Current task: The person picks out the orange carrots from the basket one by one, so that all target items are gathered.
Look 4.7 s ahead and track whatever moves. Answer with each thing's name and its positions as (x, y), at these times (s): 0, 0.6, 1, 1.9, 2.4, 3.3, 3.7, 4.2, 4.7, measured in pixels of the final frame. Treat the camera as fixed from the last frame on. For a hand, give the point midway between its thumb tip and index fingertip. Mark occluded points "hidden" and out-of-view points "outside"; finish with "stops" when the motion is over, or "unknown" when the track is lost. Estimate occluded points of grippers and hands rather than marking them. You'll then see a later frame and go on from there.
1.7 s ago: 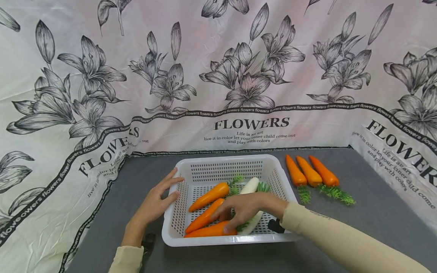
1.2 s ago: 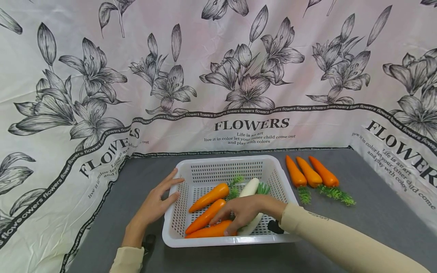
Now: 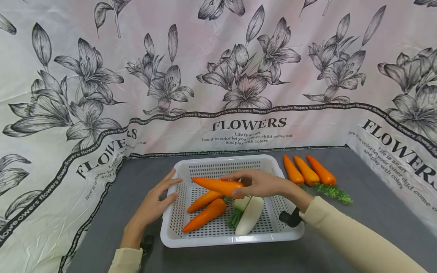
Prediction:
orange carrot: (220, 186) (248, 168) (264, 165) (307, 157) (329, 157) (335, 169) stops
right hand: (230, 186) (256, 169) (272, 167) (313, 159) (333, 159) (340, 169) stops

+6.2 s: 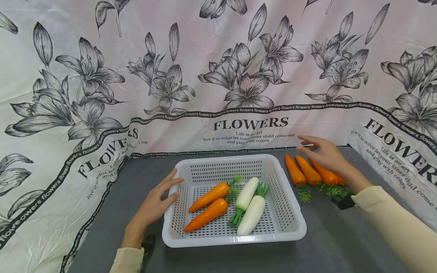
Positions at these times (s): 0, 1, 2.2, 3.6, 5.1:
orange carrot: (208, 215) (208, 215) (207, 216) (211, 210) (252, 173)
right hand: (299, 142) (234, 174) (217, 209) (221, 205) (265, 172)

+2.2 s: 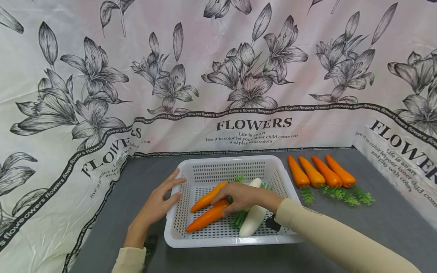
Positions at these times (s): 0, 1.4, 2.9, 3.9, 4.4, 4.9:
orange carrot: (209, 217) (213, 210) (255, 174) (295, 166) (322, 163) (350, 161)
right hand: (220, 210) (223, 205) (268, 173) (306, 169) (331, 165) (354, 165)

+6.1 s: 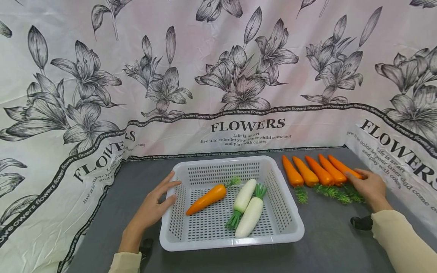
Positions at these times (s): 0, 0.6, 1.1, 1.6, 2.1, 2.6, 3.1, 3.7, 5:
right hand: (354, 171) (356, 173) (356, 173) (355, 172) (345, 159) (315, 148) (274, 146) (239, 160) (218, 190)

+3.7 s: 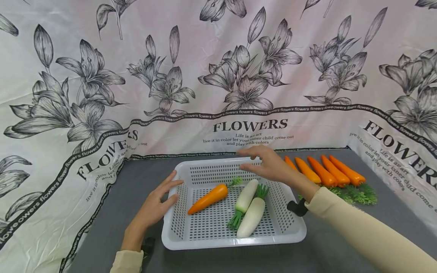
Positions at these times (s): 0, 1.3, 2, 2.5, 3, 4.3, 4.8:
light orange carrot: (210, 199) (209, 199) (211, 202) (211, 205) (212, 203) (233, 175) (267, 160)
right hand: (242, 160) (220, 190) (220, 198) (221, 200) (221, 198) (243, 172) (276, 159)

